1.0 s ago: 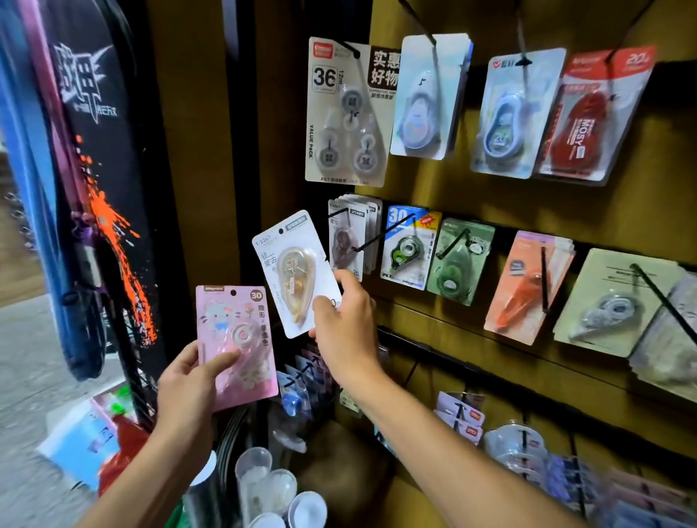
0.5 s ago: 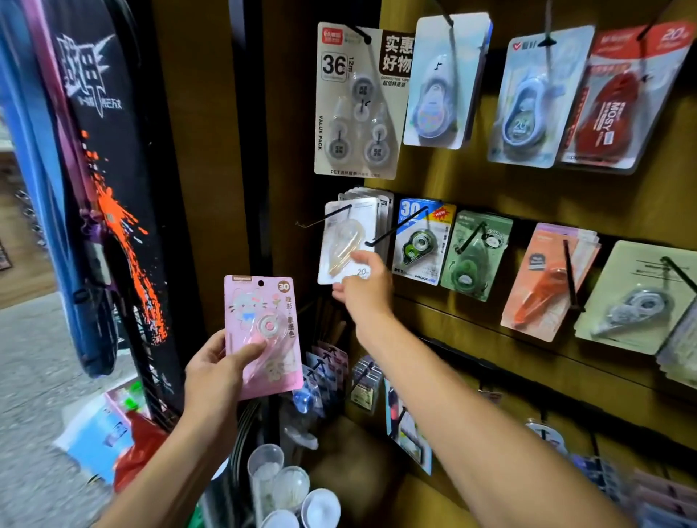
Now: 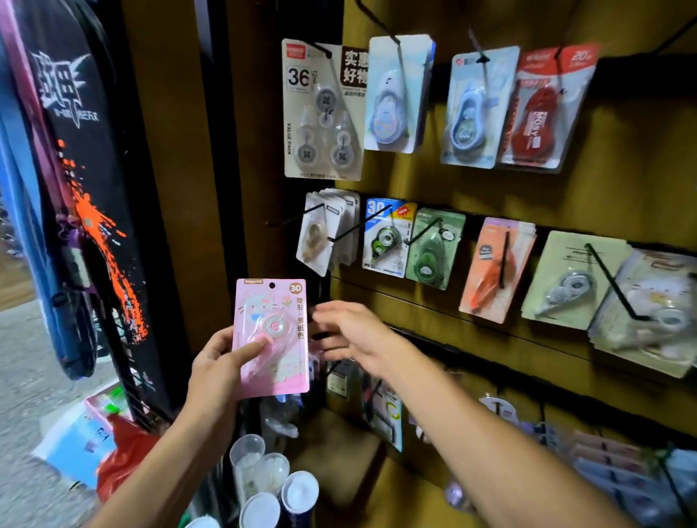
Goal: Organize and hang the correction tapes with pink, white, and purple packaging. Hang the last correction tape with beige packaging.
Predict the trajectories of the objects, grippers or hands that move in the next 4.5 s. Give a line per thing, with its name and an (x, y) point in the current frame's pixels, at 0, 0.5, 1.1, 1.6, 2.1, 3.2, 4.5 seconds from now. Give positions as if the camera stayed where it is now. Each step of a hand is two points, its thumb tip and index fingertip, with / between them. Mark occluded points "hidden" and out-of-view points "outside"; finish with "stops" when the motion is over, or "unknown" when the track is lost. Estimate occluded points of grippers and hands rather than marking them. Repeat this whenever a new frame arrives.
correction tape in pink cartoon packaging: (271, 336) (427, 357) (669, 389) (662, 394) (637, 317) (637, 308) (637, 308)
left hand: (271, 345)/(264, 330) (458, 408)/(448, 384) (609, 475)/(568, 394) (631, 474)/(594, 376) (604, 456)/(567, 363) outside outside
right hand: (313, 324)/(311, 318) (485, 405)/(481, 383) outside outside outside outside outside

